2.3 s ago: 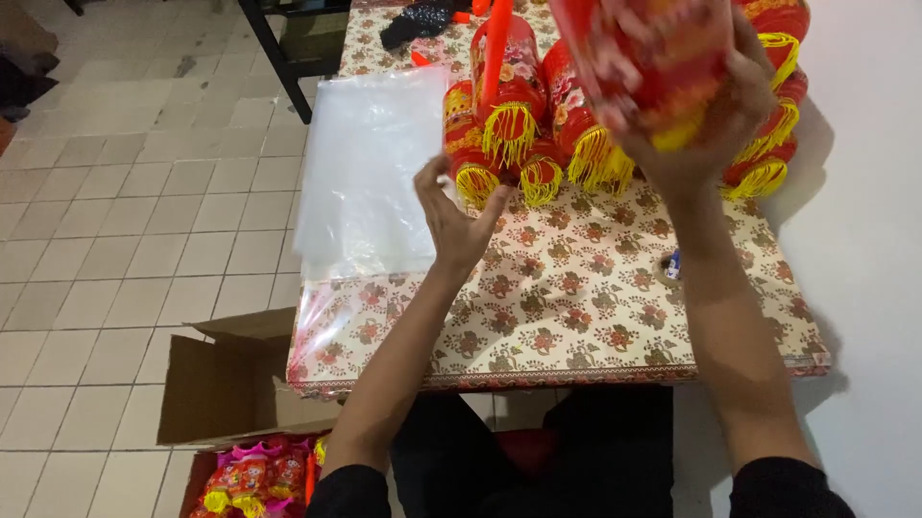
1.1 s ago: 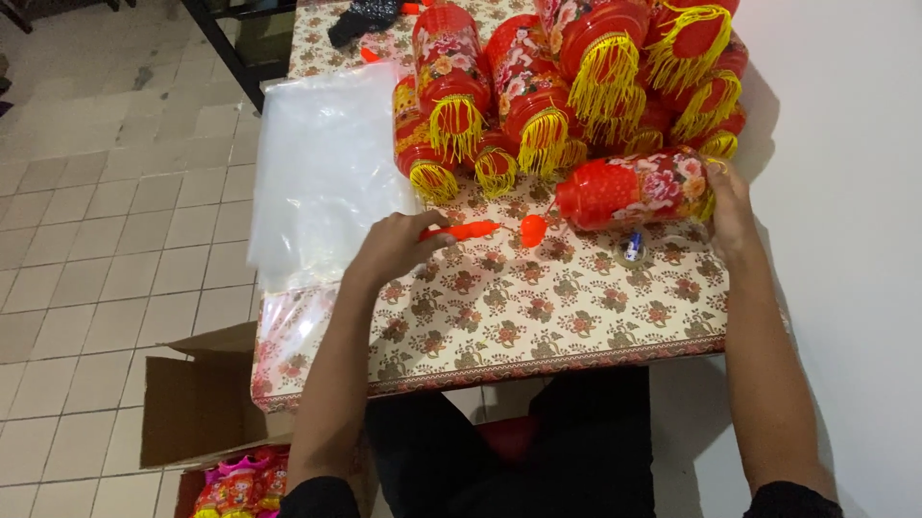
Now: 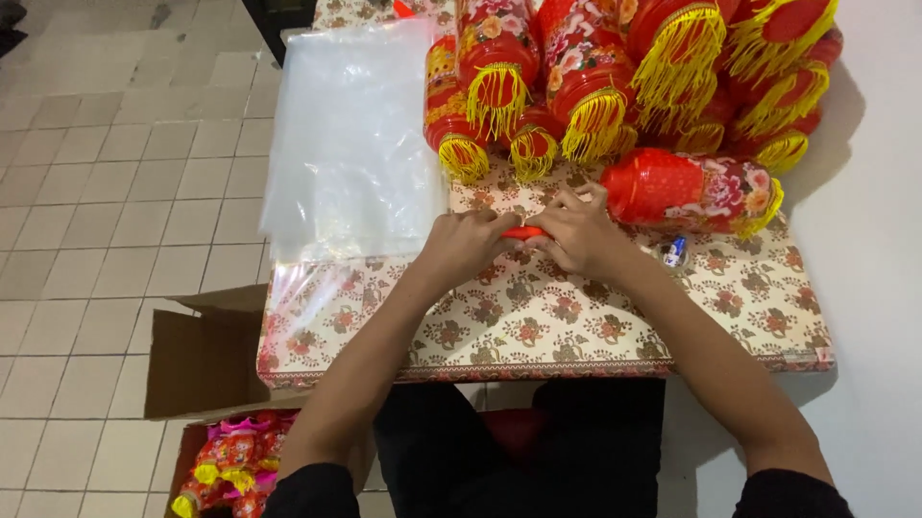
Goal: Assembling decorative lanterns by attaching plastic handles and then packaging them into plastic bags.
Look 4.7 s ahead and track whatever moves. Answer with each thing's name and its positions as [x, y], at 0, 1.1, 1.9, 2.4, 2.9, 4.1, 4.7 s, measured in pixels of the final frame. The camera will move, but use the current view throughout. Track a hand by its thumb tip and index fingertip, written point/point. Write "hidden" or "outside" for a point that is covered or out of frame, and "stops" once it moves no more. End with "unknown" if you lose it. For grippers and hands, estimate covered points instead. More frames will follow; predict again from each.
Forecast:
left hand: [517, 245]/[510, 228] [520, 237]/[518, 218] [519, 244]/[516, 226] [517, 231]/[516, 224] [521, 236]/[512, 227] [519, 239]/[517, 225] [524, 237]/[525, 215]
right hand: [528, 242]/[535, 228] [535, 241]/[540, 216] [536, 244]/[538, 220] [538, 242]/[540, 217] [538, 244]/[542, 219] [537, 242]/[539, 220] [544, 231]/[542, 219]

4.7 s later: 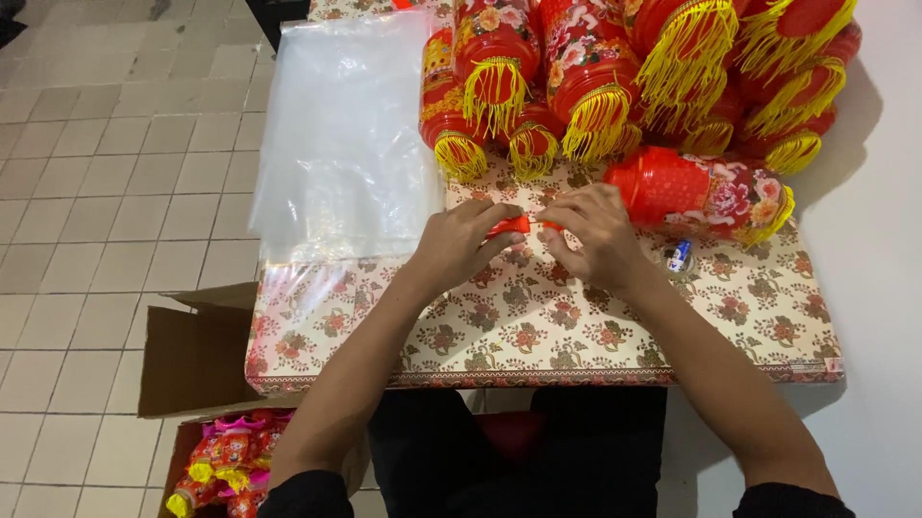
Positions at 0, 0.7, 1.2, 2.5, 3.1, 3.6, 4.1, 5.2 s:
left hand: [519, 238]/[521, 215] [534, 251]/[544, 232] [513, 239]/[522, 219] [516, 253]/[520, 231] [497, 216]/[482, 224] [509, 232]/[494, 205] [505, 219]/[496, 206] [516, 238]/[520, 219]
right hand: [541, 231]/[539, 218] [550, 242]/[555, 244] [527, 257]/[537, 220] [535, 248]/[535, 236] [544, 230]/[545, 213] [549, 226]/[551, 209] stops

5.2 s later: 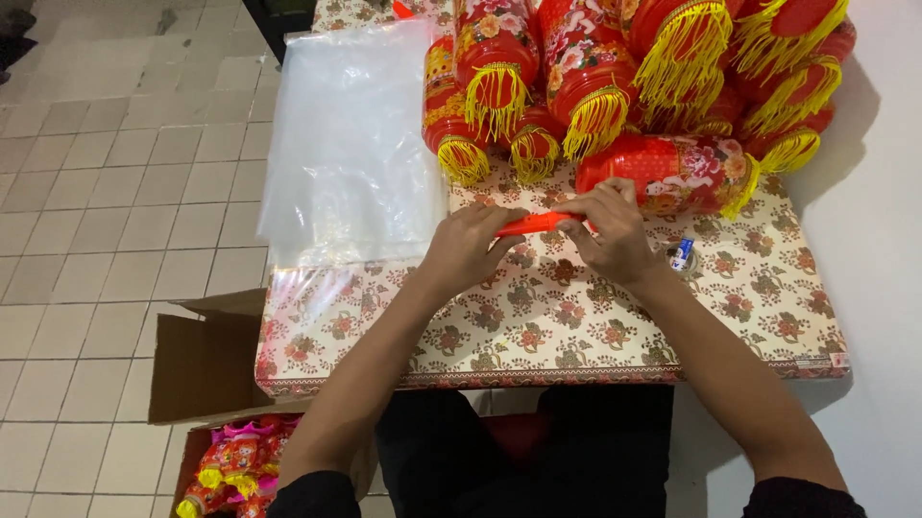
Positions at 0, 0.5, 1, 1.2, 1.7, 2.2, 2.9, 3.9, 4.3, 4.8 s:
orange plastic handle with heart ornament: [530, 224] [534, 227] [533, 244] [533, 245] [520, 225] [503, 212] [510, 213] [499, 212] [528, 197] [558, 204]
left hand: [519, 239]/[522, 221] [535, 250]/[528, 216] [530, 240]/[550, 218] [536, 249]/[543, 179] [518, 223]/[498, 153] [507, 213]/[492, 149] [513, 220]/[504, 170] [463, 178]/[475, 179] [482, 180]/[483, 178] [519, 224]/[513, 204]
right hand: [555, 224]/[556, 210] [562, 220]/[556, 199] [561, 215]/[558, 181] [547, 228]/[551, 184] [530, 273]/[519, 253] [528, 259]/[519, 225] [522, 251]/[528, 214] [529, 267]/[532, 239] [554, 221]/[560, 201] [635, 187]/[604, 181]

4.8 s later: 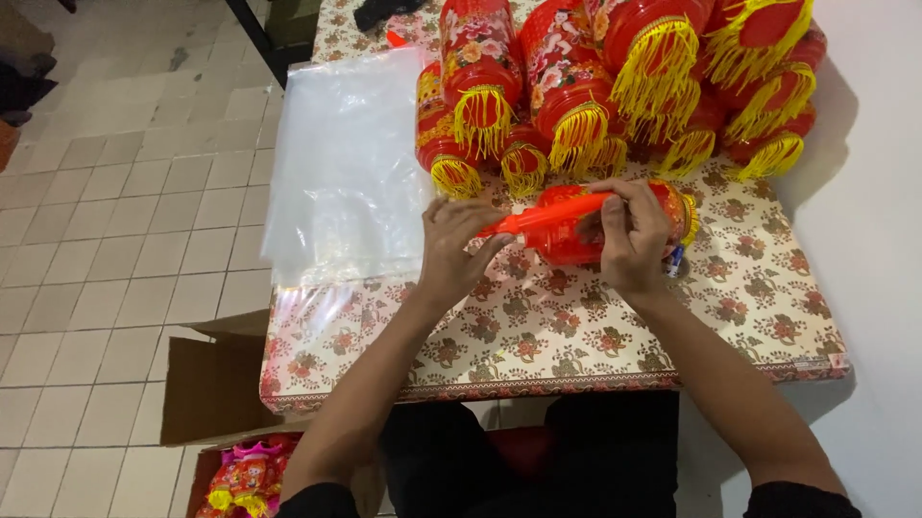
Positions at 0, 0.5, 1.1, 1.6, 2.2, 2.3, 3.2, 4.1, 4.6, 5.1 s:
orange plastic handle with heart ornament: [547, 216] [566, 232] [546, 217] [559, 233] [562, 221] [559, 221] [556, 216] [438, 205] [446, 220] [435, 232]
left hand: [512, 236]/[505, 217] [537, 263]/[526, 247] [511, 242]/[500, 217] [534, 264]/[527, 241] [514, 243]/[517, 219] [512, 239]/[514, 217] [510, 239]/[512, 215] [504, 231]/[487, 183] [539, 259]/[534, 233] [536, 254]/[499, 183]
right hand: [618, 197]/[590, 192] [561, 239]/[603, 178] [610, 208]/[604, 192] [568, 226]/[598, 189] [604, 206]/[625, 187] [597, 206]/[610, 194] [593, 206]/[602, 172] [537, 255]/[546, 233] [562, 234]/[554, 224] [546, 253]/[549, 229]

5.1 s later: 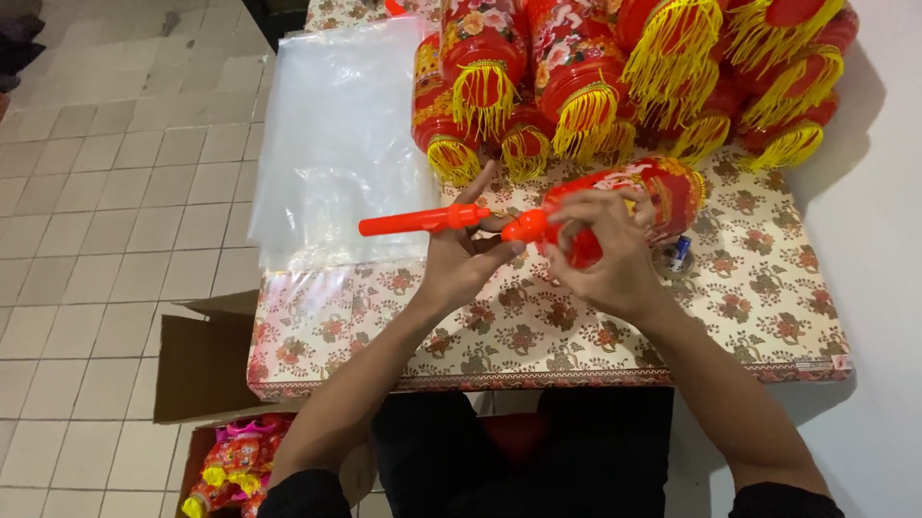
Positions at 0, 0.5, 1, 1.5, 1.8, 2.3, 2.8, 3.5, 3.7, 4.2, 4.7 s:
red floral lantern with yellow fringe: [625, 210] [622, 211] [622, 209] [629, 204] [635, 209] [635, 209] [631, 208] [632, 214] [625, 214] [567, 211] [560, 225]
orange plastic handle with heart ornament: [426, 220] [417, 217] [424, 228] [431, 225] [429, 223] [432, 219] [439, 202] [437, 214] [422, 215] [405, 225] [453, 237]
left hand: [533, 246]/[496, 169] [519, 228]/[497, 213] [527, 236]/[496, 165] [538, 259]/[523, 197] [523, 242]/[520, 188] [514, 233]/[514, 184] [512, 234]/[531, 208] [516, 233]/[523, 205] [508, 223]/[506, 192] [462, 194]/[469, 164] [541, 299]/[526, 207]
right hand: [544, 244]/[548, 219] [539, 250]/[546, 221] [540, 237]/[543, 199] [527, 247]/[539, 228] [530, 238]/[538, 223] [532, 241]/[535, 219] [533, 239]/[536, 219] [522, 248]/[534, 227] [529, 255]/[550, 208] [529, 262]/[577, 173] [530, 293]/[594, 202]

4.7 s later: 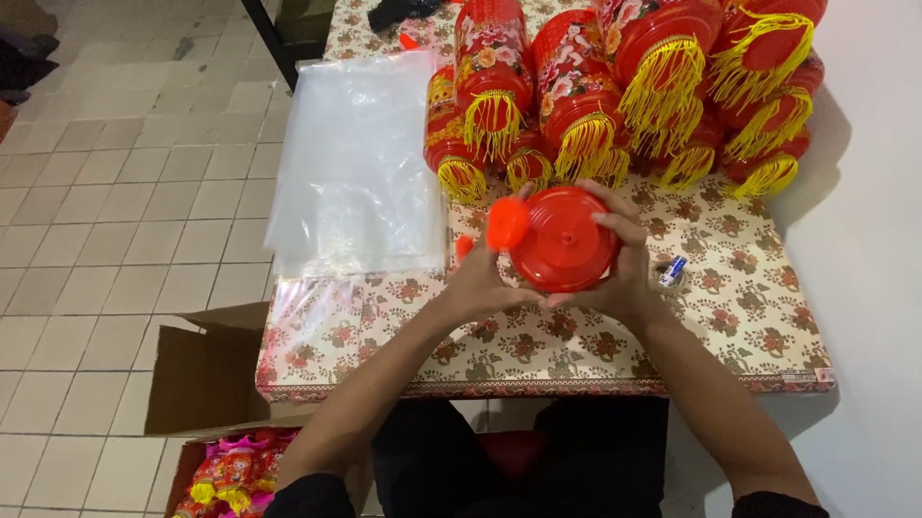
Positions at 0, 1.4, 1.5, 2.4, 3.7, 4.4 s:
red floral lantern with yellow fringe: [565, 237] [552, 243] [549, 243] [538, 236] [543, 245] [540, 253]
orange plastic handle with heart ornament: [464, 248] [456, 252] [457, 252] [445, 243] [458, 266] [458, 264]
left hand: [546, 307]/[532, 222] [556, 287]/[540, 203] [554, 290]/[542, 209] [534, 279]/[543, 211] [550, 280]/[538, 213] [538, 299]/[536, 217]
right hand: [536, 300]/[596, 216] [582, 246]/[583, 227] [588, 238]/[587, 229] [590, 224]/[587, 212] [572, 269]/[604, 236] [577, 255]/[599, 222]

